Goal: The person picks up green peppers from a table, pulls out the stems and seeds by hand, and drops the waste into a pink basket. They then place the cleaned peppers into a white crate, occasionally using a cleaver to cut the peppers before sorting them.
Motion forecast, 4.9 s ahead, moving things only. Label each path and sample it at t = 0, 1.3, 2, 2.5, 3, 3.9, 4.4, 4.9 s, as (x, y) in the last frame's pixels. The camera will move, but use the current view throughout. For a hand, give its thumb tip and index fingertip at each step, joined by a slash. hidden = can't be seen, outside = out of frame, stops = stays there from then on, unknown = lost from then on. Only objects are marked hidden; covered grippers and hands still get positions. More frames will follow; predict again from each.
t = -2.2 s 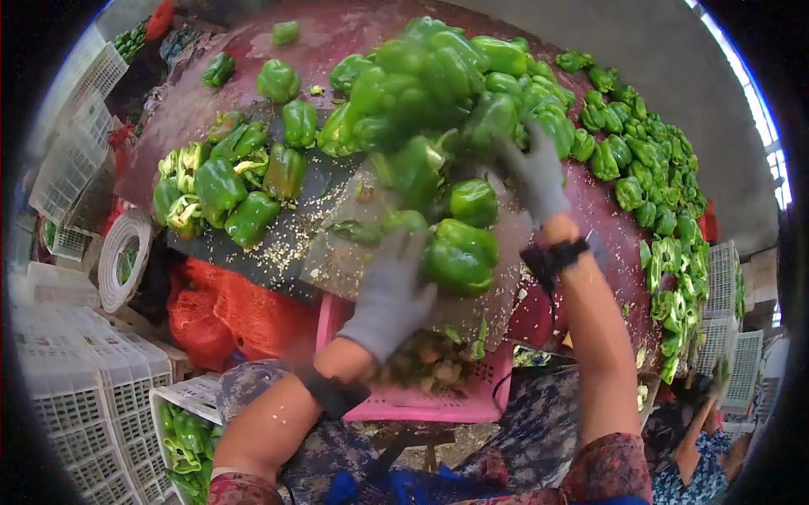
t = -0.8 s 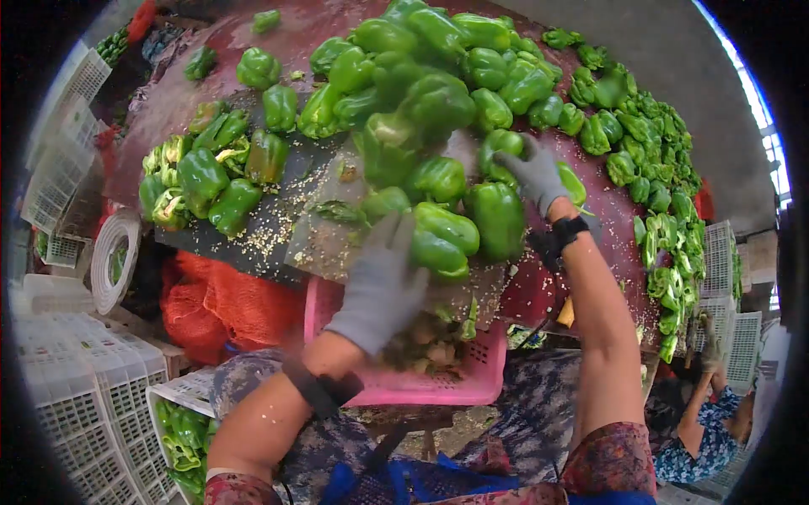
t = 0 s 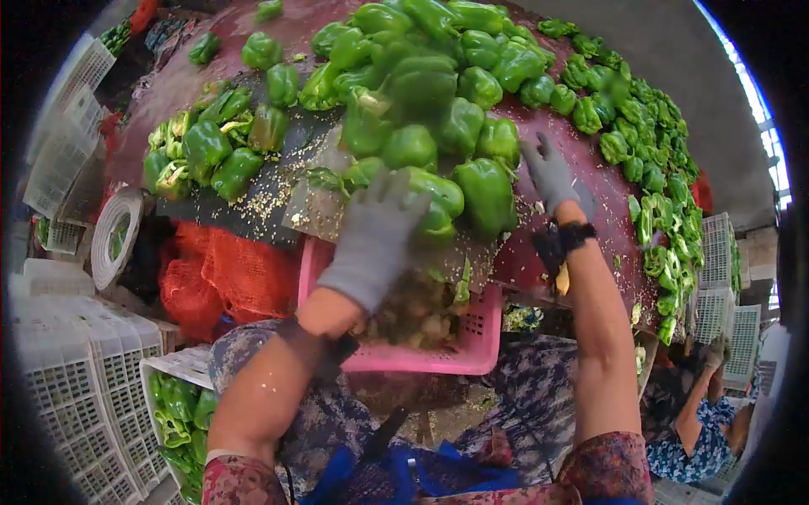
cleaver with wooden handle: (562, 275) (507, 221) (566, 77) (537, 176) (586, 100) (482, 129) (464, 144) (511, 177)
lobed green pepper: (430, 202) (422, 215) (416, 215) (413, 212) (419, 209) (415, 215) (417, 217) (465, 208)
left hand: (403, 240)/(423, 196) (399, 234)/(399, 203) (404, 263)/(406, 231) (406, 263)/(407, 234) (409, 265)/(406, 236) (400, 266)/(399, 235) (396, 262)/(389, 225) (443, 232)/(432, 187)
right hand: (524, 146)/(541, 138) (519, 259)/(522, 228) (559, 130)/(565, 113) (523, 234)/(536, 212) (565, 170)/(574, 151) (490, 148)/(490, 146) (474, 220)/(481, 186) (515, 244)/(523, 218)

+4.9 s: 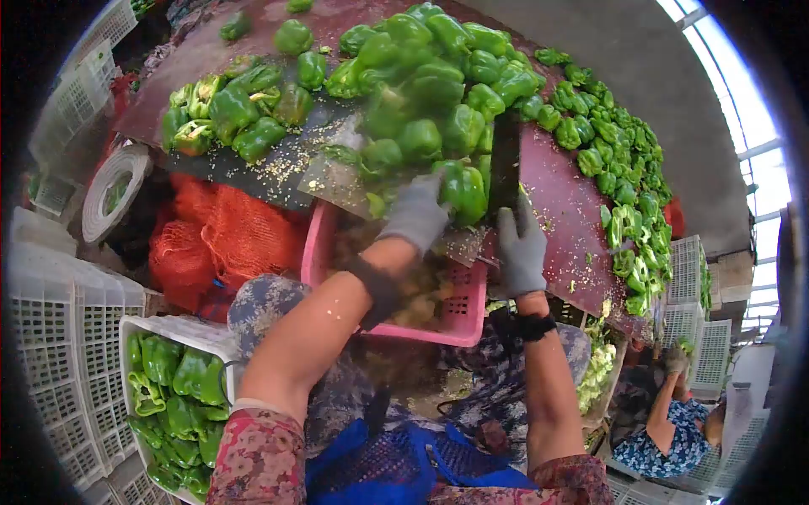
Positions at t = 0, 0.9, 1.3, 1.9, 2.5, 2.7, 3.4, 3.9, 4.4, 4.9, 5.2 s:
cleaver with wooden handle: (506, 164) (475, 93) (436, 138) (461, 100) (470, 136) (467, 134) (463, 118) (382, 184) (380, 128) (348, 168) (491, 149)
lobed green pepper: (463, 192) (438, 189) (422, 198) stops
large green pepper: hidden hidden hidden hidden (420, 111) (423, 105) (422, 101) (337, 169) (350, 168) (339, 169) (315, 178)
left hand: (446, 205)/(440, 167) (409, 188)/(406, 169) (347, 157)/(341, 143) (345, 149)/(338, 138) (393, 123)/(374, 110) (417, 122)/(397, 103) (412, 93)/(417, 96) (327, 152)/(328, 152) (331, 169)/(331, 164) (323, 166)/(319, 169) (308, 170)/(306, 171)
right hand: (508, 212)/(514, 195) (459, 162)/(472, 140) (439, 176)/(442, 169) (471, 141)/(473, 129) (475, 178)/(480, 163) (476, 173)/(476, 164) (470, 171)/(480, 149) (404, 227)/(406, 209) (398, 195)/(405, 168) (365, 198)/(372, 180) (488, 203)/(490, 191)

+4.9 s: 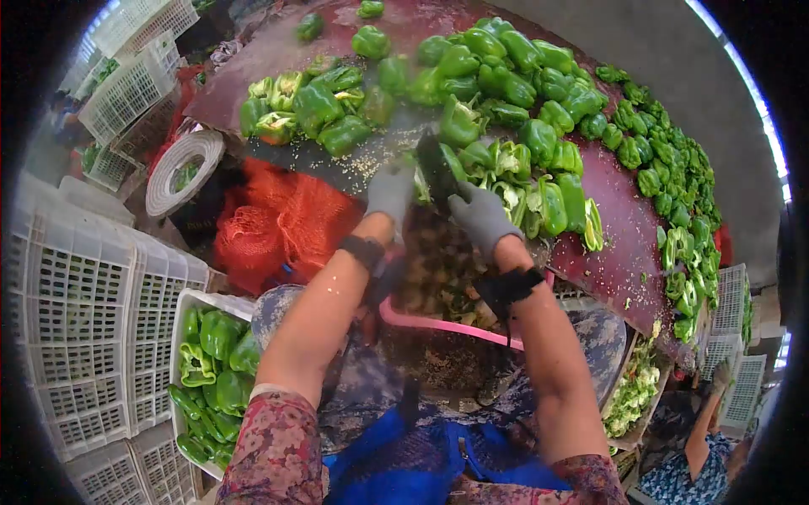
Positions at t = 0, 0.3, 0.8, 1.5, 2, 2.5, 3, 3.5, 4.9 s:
cleaver with wooden handle: (436, 170) (566, 163) (614, 239) (617, 245) stops
large green pepper: (427, 170) (403, 176) (463, 170) (468, 322) (444, 300) (468, 263) (453, 312) (454, 290) hidden
left hand: (411, 166)/(405, 169) (395, 168)/(391, 170) (449, 163)/(453, 142) (471, 314)/(477, 281) (452, 298)/(450, 258) (486, 259)/(474, 224) (441, 287)/(457, 277) (466, 289)/(451, 262) (195, 307)/(185, 291)
right hand: (452, 199)/(457, 183) (564, 213)/(564, 203) (615, 244)/(626, 237) (459, 339)/(456, 313) (510, 300)/(522, 278) (524, 282)/(518, 255) (447, 293)/(464, 281) (454, 317)/(451, 301) (476, 217)/(485, 202)

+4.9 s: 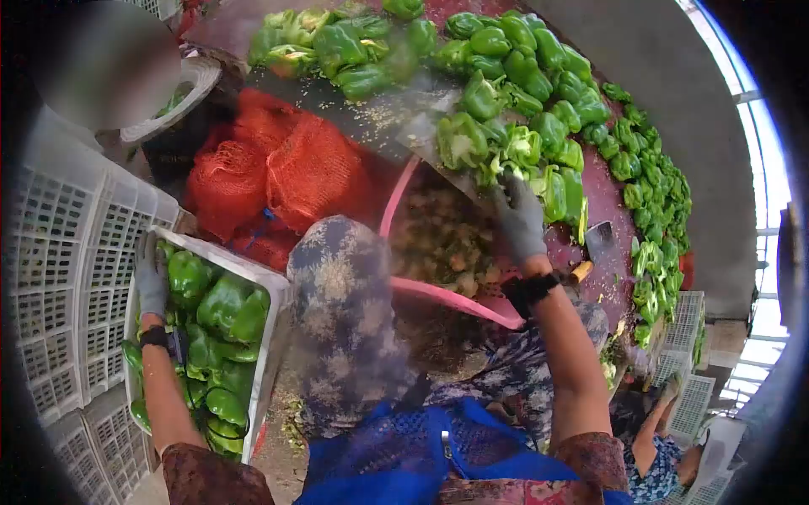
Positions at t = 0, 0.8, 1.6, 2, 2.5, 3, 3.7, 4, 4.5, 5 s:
green pepper half: (461, 141) (465, 156) (482, 249) (487, 231) (497, 226) (541, 257) (503, 255) (475, 300) (315, 412) (130, 413)
left hand: (158, 250)/(150, 231) (284, 215)/(272, 168) (479, 203)/(489, 208) (480, 194)/(486, 197) (483, 210)/(485, 199) (558, 289)/(589, 272) (509, 242)/(511, 206) (479, 302)/(487, 253) (291, 431)/(276, 352) (135, 410)/(116, 408)
right hand: (491, 188)/(500, 176) (474, 176)/(474, 155) (484, 278)/(502, 249) (533, 252)/(555, 236) (482, 259)/(475, 252) (541, 269)/(567, 236) (536, 266)/(523, 221) (497, 279)/(525, 236) (544, 229)/(533, 216) (534, 244)/(530, 237)

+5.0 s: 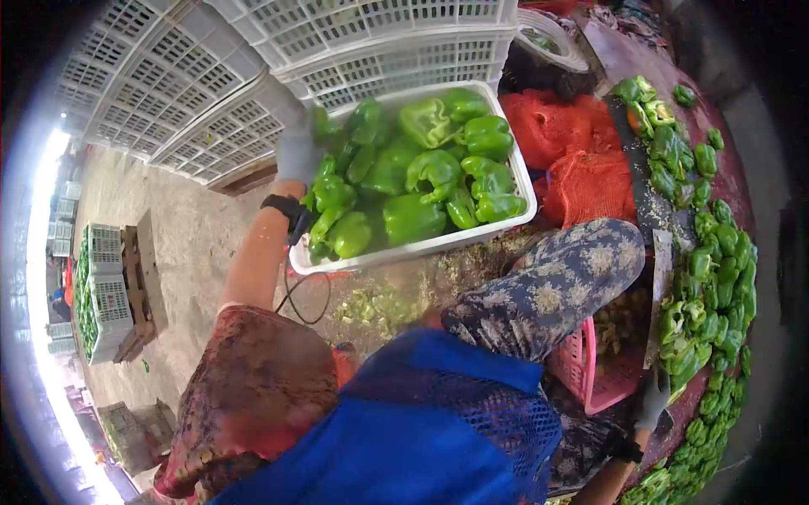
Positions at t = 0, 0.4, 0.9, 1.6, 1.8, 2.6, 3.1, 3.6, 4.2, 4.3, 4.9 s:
lobed green pepper: hidden hidden hidden (680, 319) (678, 332) (674, 354) (668, 335) (671, 334) (675, 330) (670, 319) (406, 100)
left hand: (326, 131)/(313, 109) (335, 130)/(332, 110) (378, 126)/(373, 109) (390, 116)/(391, 101) (481, 120)/(491, 90) (695, 319)/(692, 338) (678, 307)/(675, 324) (689, 306)/(690, 317) (675, 309)/(674, 308) (682, 294)/(686, 299) (423, 117)/(393, 87)
right hand: (654, 371)/(654, 366) (650, 364)/(649, 361) (639, 384)/(638, 381) (665, 322)/(676, 324) (658, 333)/(672, 331) (695, 353)/(687, 340) (645, 344)/(656, 331) (666, 347)/(679, 337) (664, 341)/(668, 337) (672, 357)/(679, 349) (654, 405)/(659, 398)

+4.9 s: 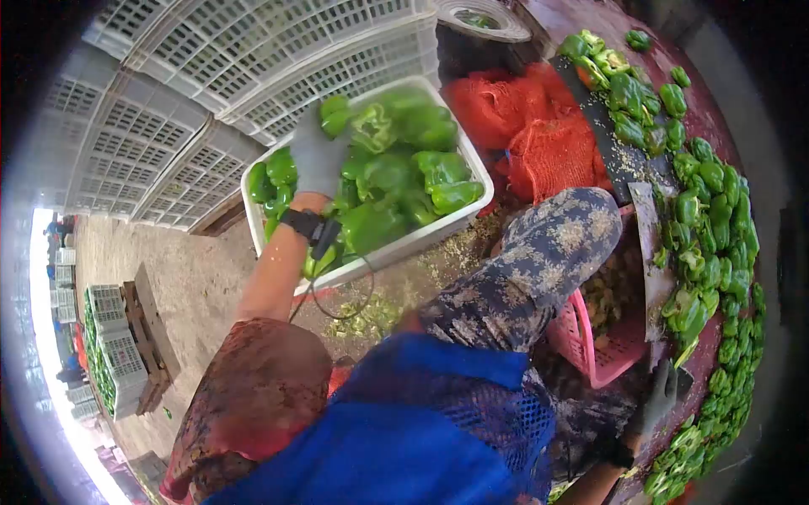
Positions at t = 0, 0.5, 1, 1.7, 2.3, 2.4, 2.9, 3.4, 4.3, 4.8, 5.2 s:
long green pepper: (684, 311) (684, 311) (689, 304) (656, 329) (630, 315) (629, 317) (632, 317) (627, 290) (673, 320) (688, 296) (691, 326)
left hand: (354, 127)/(321, 106) (346, 150)/(326, 130) (388, 142)/(377, 110) (685, 296)/(685, 316) (652, 312)/(651, 313) (649, 315)/(648, 316) (656, 320)/(656, 322) (646, 279)/(647, 283) (668, 331)/(704, 306) (701, 296)/(712, 277) (683, 349)/(712, 301)
right hand: (662, 369)/(667, 361) (652, 320)/(651, 324) (684, 308)/(704, 311) (679, 351)/(699, 337) (619, 353)/(631, 328) (619, 357)/(628, 331) (609, 343)/(631, 332) (640, 351)/(666, 354) (667, 345)/(673, 335) (686, 350)/(683, 340) (663, 340)/(662, 329)

